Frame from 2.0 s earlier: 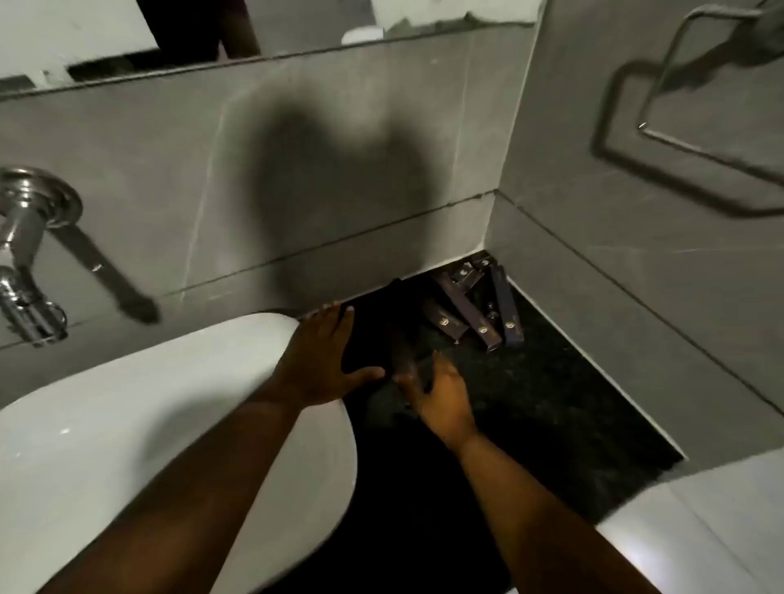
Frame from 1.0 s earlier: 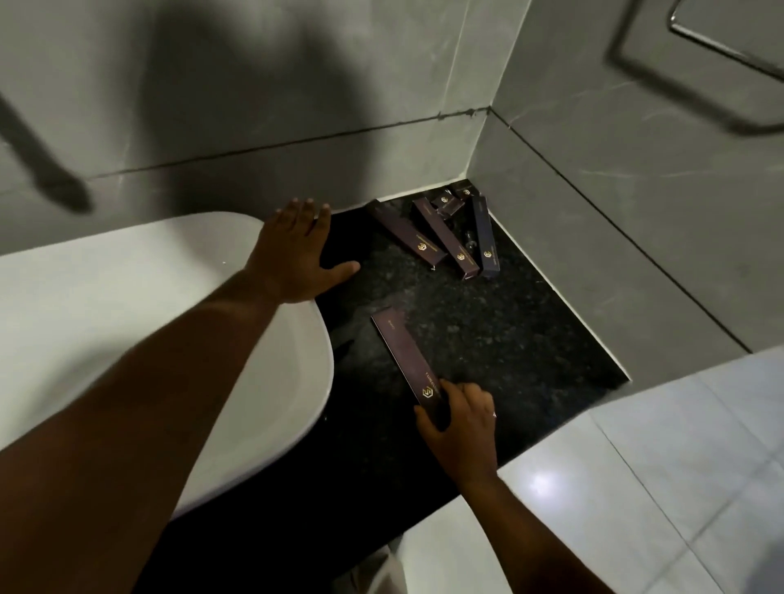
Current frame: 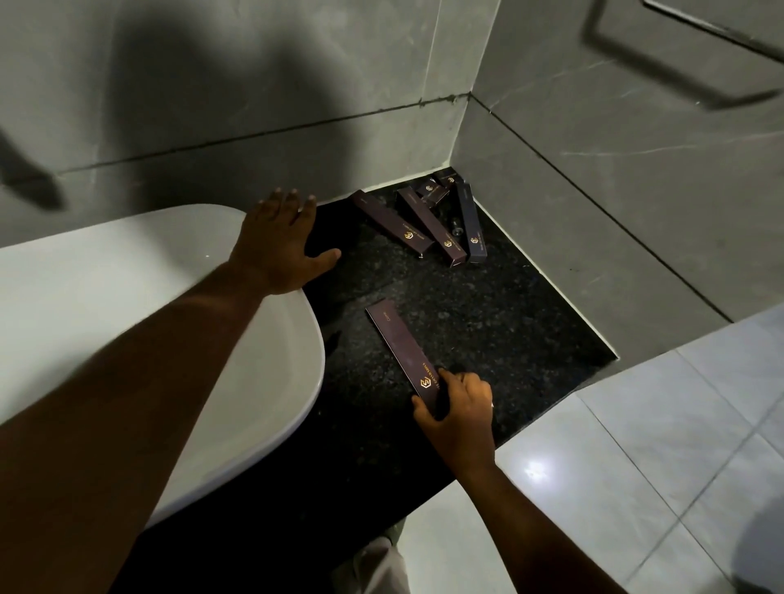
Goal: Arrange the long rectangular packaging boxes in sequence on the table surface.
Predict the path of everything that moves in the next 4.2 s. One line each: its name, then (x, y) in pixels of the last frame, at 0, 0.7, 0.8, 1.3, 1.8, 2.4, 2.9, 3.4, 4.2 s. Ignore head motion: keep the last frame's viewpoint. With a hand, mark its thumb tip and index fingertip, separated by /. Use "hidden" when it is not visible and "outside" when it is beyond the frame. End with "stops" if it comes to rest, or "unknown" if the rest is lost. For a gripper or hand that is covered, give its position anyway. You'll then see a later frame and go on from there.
long brown box: (392, 224) (392, 224) (392, 224) (385, 219) (432, 303) (439, 328) stops
right hand: (413, 401)/(439, 373) (431, 359)/(453, 347) (432, 323)/(451, 316) (402, 249)/(417, 224) (447, 343)/(462, 324) (455, 370)/(471, 349) (456, 369)/(474, 351) (456, 369)/(473, 354) (449, 254)/(459, 236)

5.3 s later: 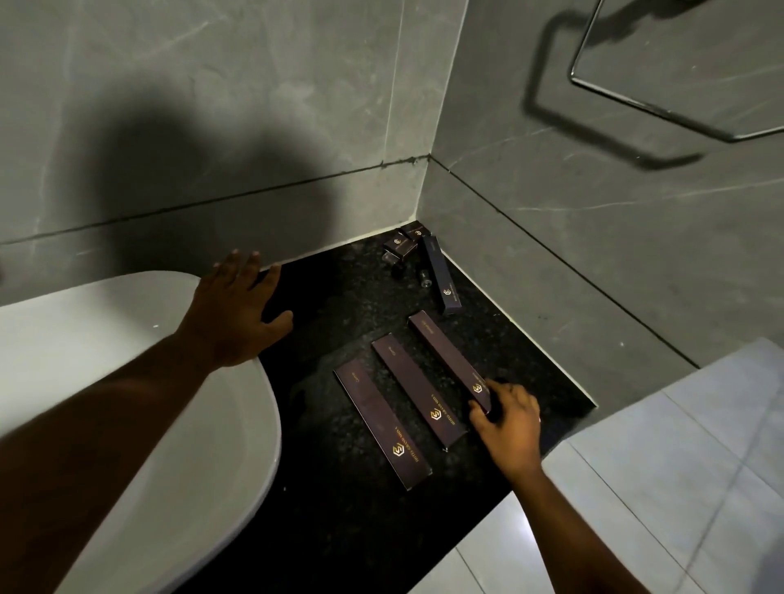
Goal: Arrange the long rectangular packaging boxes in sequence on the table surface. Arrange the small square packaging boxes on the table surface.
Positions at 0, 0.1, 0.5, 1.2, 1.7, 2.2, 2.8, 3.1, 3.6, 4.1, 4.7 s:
long dark navy box: (441, 274) (441, 274) (441, 274) (439, 270) (498, 333) (486, 336) (487, 337) (477, 321) stops
small square brown box: (401, 246) (401, 246) (401, 246) (401, 246) (401, 246) (401, 246) (401, 246) (401, 246) (400, 240) (393, 231) (329, 338)
left hand: (291, 311)/(273, 265) (291, 311)/(273, 265) (290, 313)/(270, 277) (291, 313)/(272, 273) (293, 311)/(274, 269) (290, 314)/(273, 276) (290, 315)/(269, 282) (293, 313)/(272, 276) (289, 313)/(270, 277) (290, 310)/(273, 268) (295, 311)/(271, 269)
right hand: (471, 407)/(486, 384) (471, 406)/(486, 382) (469, 402)/(494, 377) (441, 300)/(454, 306) (522, 379)/(536, 365) (514, 381)/(530, 363) (512, 382)/(530, 365) (501, 342)/(521, 330) (392, 251)/(408, 241) (383, 262)/(386, 237) (334, 353)/(324, 336)

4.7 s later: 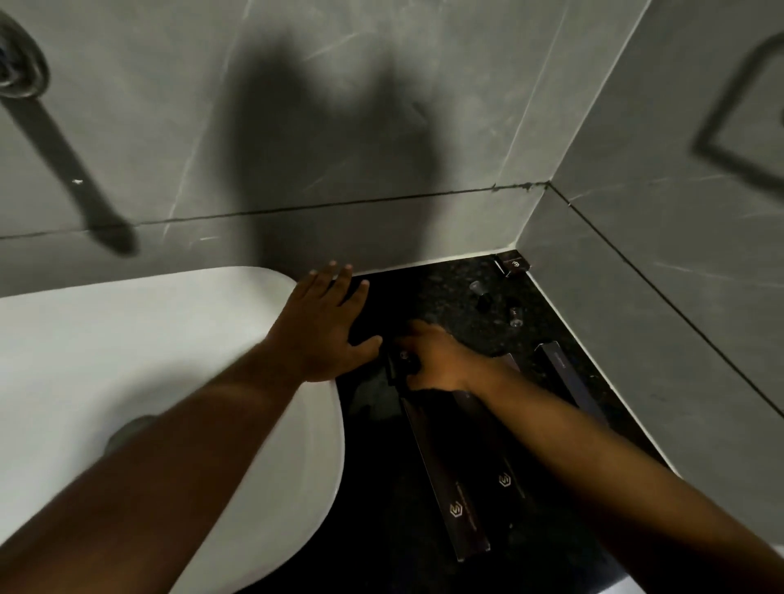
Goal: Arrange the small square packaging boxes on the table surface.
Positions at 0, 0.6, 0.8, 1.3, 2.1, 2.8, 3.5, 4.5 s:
small square brown box: (512, 263) (512, 263) (512, 263) (509, 262) (448, 320) (444, 340) (442, 349) (447, 346)
left hand: (379, 336)/(363, 285) (376, 334)/(363, 275) (376, 334)/(363, 276) (379, 332)/(365, 276) (376, 328)/(366, 269) (376, 330)/(365, 273) stops
right hand: (406, 383)/(398, 360) (410, 383)/(397, 344) (409, 380)/(402, 330) (499, 270)/(517, 269) (469, 340)/(455, 311) (443, 362)/(447, 331) (452, 370)/(431, 331) (477, 294)/(494, 290)

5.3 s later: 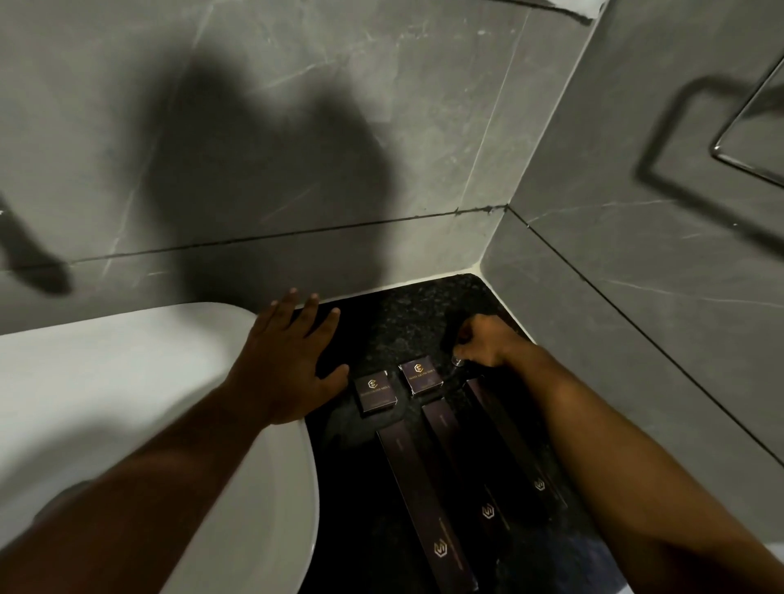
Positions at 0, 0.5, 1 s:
right hand: (456, 355)/(461, 355) (487, 329)/(501, 319) (486, 332)/(491, 325)

